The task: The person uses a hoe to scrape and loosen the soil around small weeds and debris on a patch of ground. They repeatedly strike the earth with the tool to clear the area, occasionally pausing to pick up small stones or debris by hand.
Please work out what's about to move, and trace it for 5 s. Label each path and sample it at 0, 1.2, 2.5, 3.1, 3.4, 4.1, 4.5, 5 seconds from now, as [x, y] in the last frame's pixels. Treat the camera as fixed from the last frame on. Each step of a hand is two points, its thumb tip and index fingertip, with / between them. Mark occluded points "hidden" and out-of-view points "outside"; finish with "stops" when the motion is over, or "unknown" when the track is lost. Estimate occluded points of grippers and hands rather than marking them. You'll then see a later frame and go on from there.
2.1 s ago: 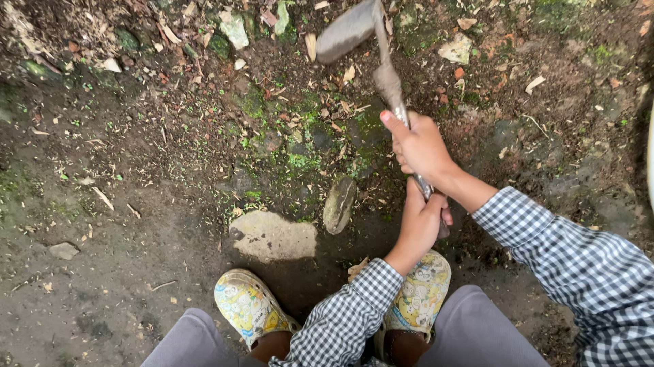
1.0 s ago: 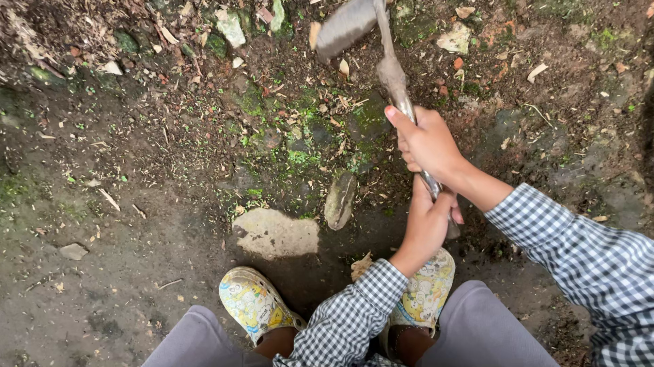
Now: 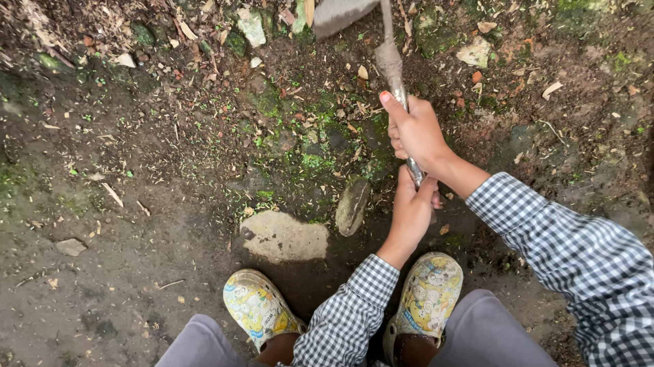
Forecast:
metal hand hoe: [388, 59] [390, 29] [391, 40] [406, 28] [415, 34] [411, 79] [421, 75] [426, 96]
left hand: [433, 173]/[429, 177] [418, 166]/[418, 159] [430, 166]/[427, 161] [442, 168]/[439, 164] [445, 172]/[442, 166] [451, 199]/[449, 191] [448, 196]/[445, 191] [468, 214]/[463, 210]
right hand: [385, 95]/[397, 120] [380, 64]/[388, 88] [384, 71]/[393, 94] [401, 65]/[409, 92] [409, 65]/[413, 95] [410, 114]/[417, 137] [415, 108]/[422, 128] [425, 131]/[435, 151]

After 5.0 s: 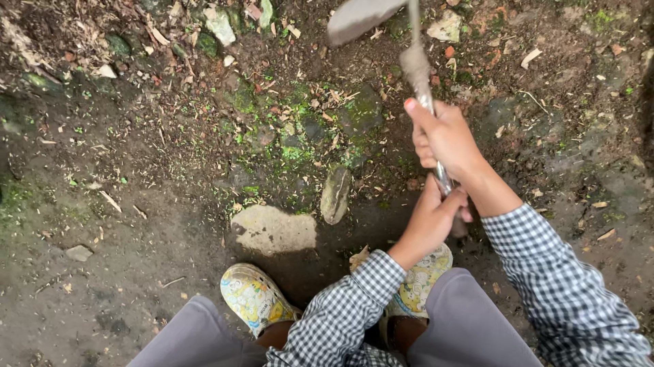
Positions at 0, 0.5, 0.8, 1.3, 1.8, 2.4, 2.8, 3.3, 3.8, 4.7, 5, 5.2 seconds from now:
metal hand hoe: [414, 63] [405, 77] [427, 68] [397, 92] [444, 85] [454, 92] [443, 99] [440, 99] [444, 95] [444, 92] [445, 94] [433, 102]
left hand: [460, 191]/[457, 187] [469, 197]/[465, 194] [467, 200]/[463, 195] [467, 201]/[461, 180] [498, 210]/[489, 200] [512, 216]/[501, 204] [494, 203]/[490, 185] [496, 202]/[492, 190] [491, 201]/[487, 185] [491, 202]/[485, 183] [498, 202]/[494, 188] [494, 205]/[486, 183]
right hand: [411, 103]/[423, 126] [406, 114]/[421, 134] [421, 106]/[431, 129] [401, 127]/[415, 146] [445, 123]/[450, 140] [457, 131]/[466, 145] [444, 133]/[455, 146] [445, 136]/[453, 150] [446, 132]/[453, 143] [447, 132]/[454, 146] [449, 133]/[458, 147] [440, 139]/[453, 152]

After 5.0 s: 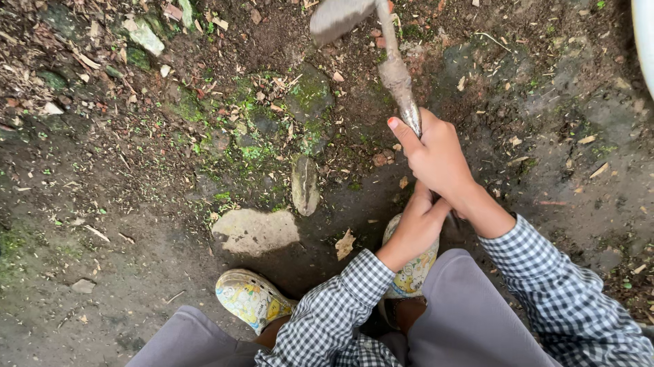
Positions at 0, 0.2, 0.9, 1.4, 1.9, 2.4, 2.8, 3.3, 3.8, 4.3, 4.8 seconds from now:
metal hand hoe: [393, 73] [383, 83] [425, 81] [457, 75] [406, 101] [425, 88] [449, 43] [258, 43] [232, 19] [210, 32] [199, 78]
left hand: [452, 194]/[451, 177] [449, 197]/[444, 172] [472, 206]/[471, 188] [479, 216]/[478, 204] [472, 216]/[466, 189] [470, 214]/[463, 186] [404, 210]/[403, 183] [249, 198]/[252, 180] [221, 164]/[225, 148] [215, 181]/[214, 168] [212, 211]/[219, 176]
right hand: [393, 122]/[407, 136] [386, 128]/[404, 141] [421, 126]/[430, 140] [443, 127]/[453, 145] [409, 148]/[425, 156] [422, 136]/[435, 147] [406, 107]/[407, 127] [226, 89]/[236, 100] [218, 43]/[222, 74] [186, 57]/[195, 89] [184, 104]/[186, 129]

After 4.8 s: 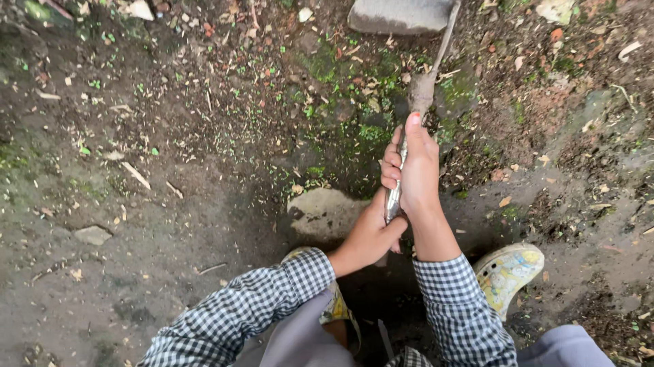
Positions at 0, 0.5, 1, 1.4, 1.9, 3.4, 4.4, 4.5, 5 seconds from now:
metal hand hoe: [421, 92] [431, 109] [428, 116] [436, 119] [441, 99] [419, 96] [423, 113] [431, 112] [432, 110]
left hand: [402, 221]/[401, 187] [397, 231]/[392, 216] [406, 240]/[399, 224] [408, 241]/[401, 226] [413, 233]/[401, 221] [413, 242]/[402, 225] [422, 256]/[410, 237] stops
right hand: [419, 115]/[399, 140] [429, 130]/[405, 155] [424, 136]/[407, 164] [433, 139]/[412, 164] [441, 120]/[417, 149] [416, 120]/[402, 149] [419, 137]/[409, 166] [429, 136]/[414, 165] [429, 134]/[413, 161]

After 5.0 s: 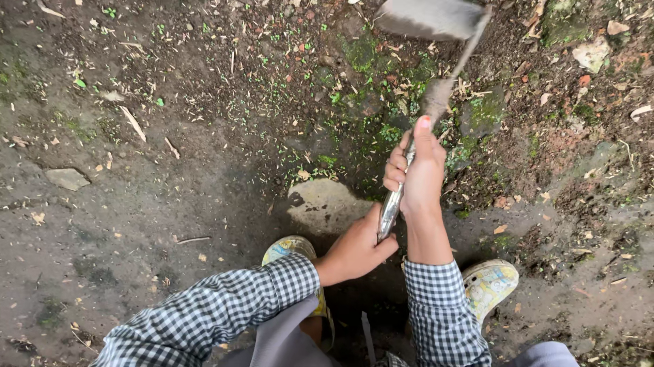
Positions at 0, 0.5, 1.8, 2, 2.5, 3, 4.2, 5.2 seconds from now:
metal hand hoe: [437, 97] [434, 101] [419, 100] [439, 106] [507, 138] [508, 123] [515, 129] [515, 129]
left hand: [395, 241]/[384, 221] [398, 244]/[389, 219] [401, 246]/[393, 218] [402, 245]/[394, 222] [419, 238]/[403, 218] [414, 194]/[396, 184] [388, 139]/[382, 136] [375, 115]/[381, 116]
right hand: [430, 120]/[407, 146] [431, 125]/[406, 153] [417, 122]/[399, 151] [435, 125]/[412, 152] [479, 151]/[470, 166] [456, 108]/[466, 100] [436, 55]/[436, 59] [394, 113]/[391, 100]

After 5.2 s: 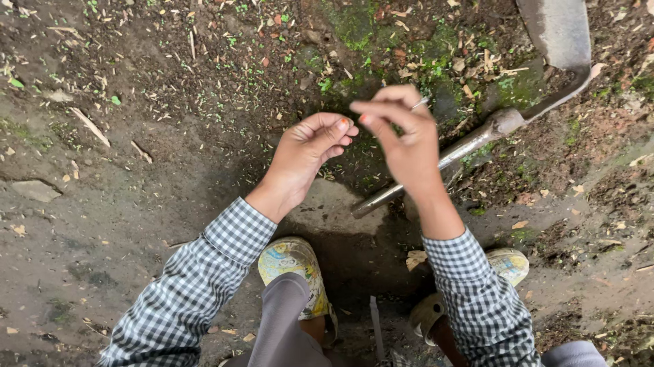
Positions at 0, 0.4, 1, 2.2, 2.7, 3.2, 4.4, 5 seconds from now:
metal hand hoe: [504, 123] [504, 123] [504, 123] [504, 123] [504, 123] [504, 123] [504, 123] [507, 109]
small tan bits of debris: hidden hidden hidden hidden hidden hidden [445, 140] [384, 132]
left hand: [341, 123]/[350, 123] [335, 128]/[344, 129] [316, 114]/[324, 114] [308, 151]/[314, 145] [278, 165]/[283, 159] [288, 169]/[293, 162] [441, 153]/[445, 153] [385, 145]/[388, 143]
right hand: [361, 122]/[357, 108] [367, 70]/[387, 66] [408, 55]/[409, 56] [335, 161]/[333, 154] [312, 187]/[306, 181] [319, 172]/[319, 169] [488, 181]/[489, 178] [473, 140]/[492, 152]

